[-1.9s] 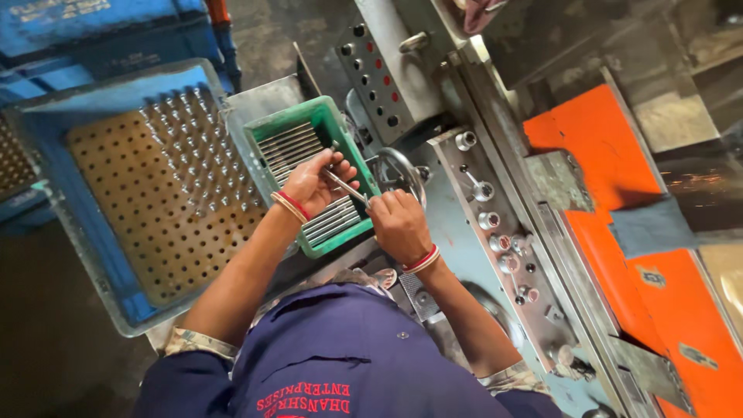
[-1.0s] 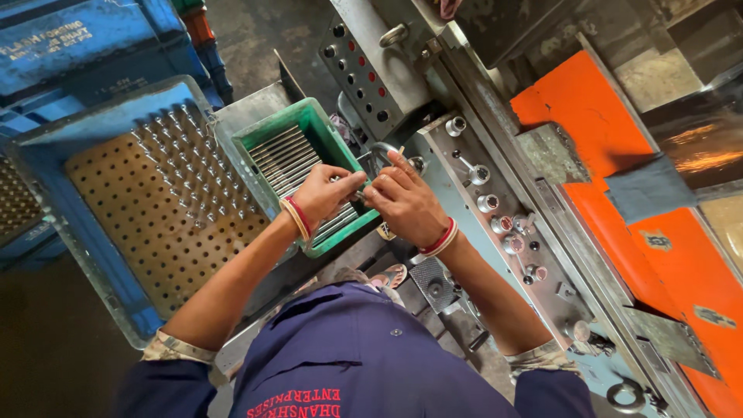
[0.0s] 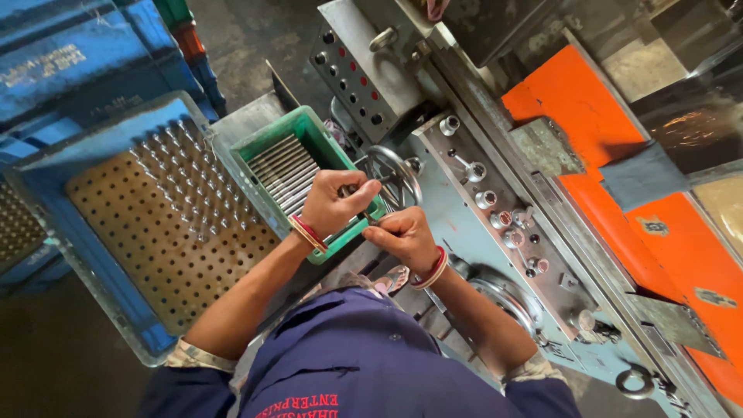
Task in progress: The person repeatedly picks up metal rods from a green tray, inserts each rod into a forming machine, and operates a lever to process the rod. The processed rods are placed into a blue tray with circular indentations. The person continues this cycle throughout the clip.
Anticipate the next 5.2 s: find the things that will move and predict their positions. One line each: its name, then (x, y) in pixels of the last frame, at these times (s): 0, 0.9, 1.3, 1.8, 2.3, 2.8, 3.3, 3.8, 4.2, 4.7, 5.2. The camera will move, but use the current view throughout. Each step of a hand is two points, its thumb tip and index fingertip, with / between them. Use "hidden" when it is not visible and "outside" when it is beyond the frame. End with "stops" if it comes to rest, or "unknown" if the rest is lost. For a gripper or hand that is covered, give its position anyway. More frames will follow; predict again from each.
shiny steel rod: (359, 204) (543, 85) outside (651, 168) (665, 167) (679, 166) (693, 166) (708, 163) (698, 163) stops
shiny steel rod: hidden hidden hidden hidden hidden hidden hidden (701, 146) (688, 145) (685, 144) (681, 144)
left hand: (375, 185)/(365, 200) (502, 40)/(501, 47) outside/(742, 59) (675, 156)/(669, 157) (654, 178)/(650, 177) (655, 179)/(651, 177) (708, 137)/(707, 136) (705, 123)/(699, 133) (690, 119)/(688, 127) (690, 118)/(680, 134) (679, 113)/(675, 127)
right hand: (367, 232)/(388, 246) (712, 375)/(733, 381) outside outside outside outside outside outside outside outside outside

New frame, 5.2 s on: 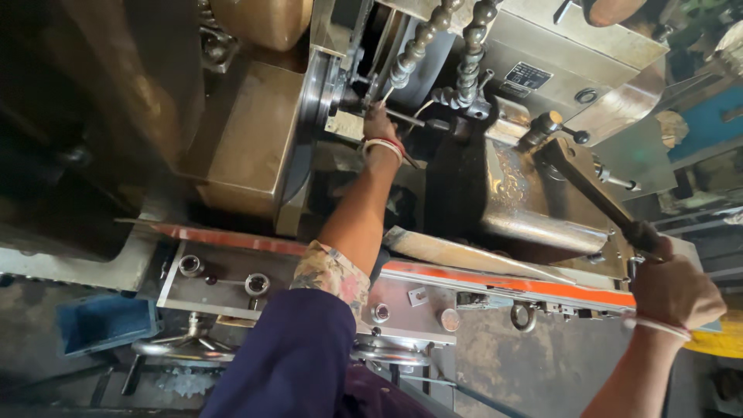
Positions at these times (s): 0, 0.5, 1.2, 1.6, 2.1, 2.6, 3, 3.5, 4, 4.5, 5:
shiny steel rod: (407, 158) (404, 140) (398, 113) (397, 111) (397, 111) hidden hidden hidden hidden hidden hidden
shiny steel rod: (401, 116) (375, 123) (396, 121) (397, 132) (307, 145) (20, 392) outside outside outside outside hidden
long dark machine lever: (597, 197) (611, 185) (603, 195) (610, 191) hidden hidden hidden hidden hidden hidden hidden
small metal key: hidden hidden hidden hidden hidden hidden (18, 415) outside outside outside outside
left hand: (377, 94)/(386, 103) (381, 113)/(378, 114) (371, 97)/(371, 95) (377, 103)/(390, 107) (337, 156)/(317, 139) (32, 356)/(54, 369) outside outside outside outside outside
right hand: (670, 242)/(666, 266) (693, 227)/(680, 244) (678, 250)/(682, 284) (665, 248)/(701, 243) (264, 298)/(260, 282) (154, 340)/(164, 334) (35, 396)/outside outside outside outside outside

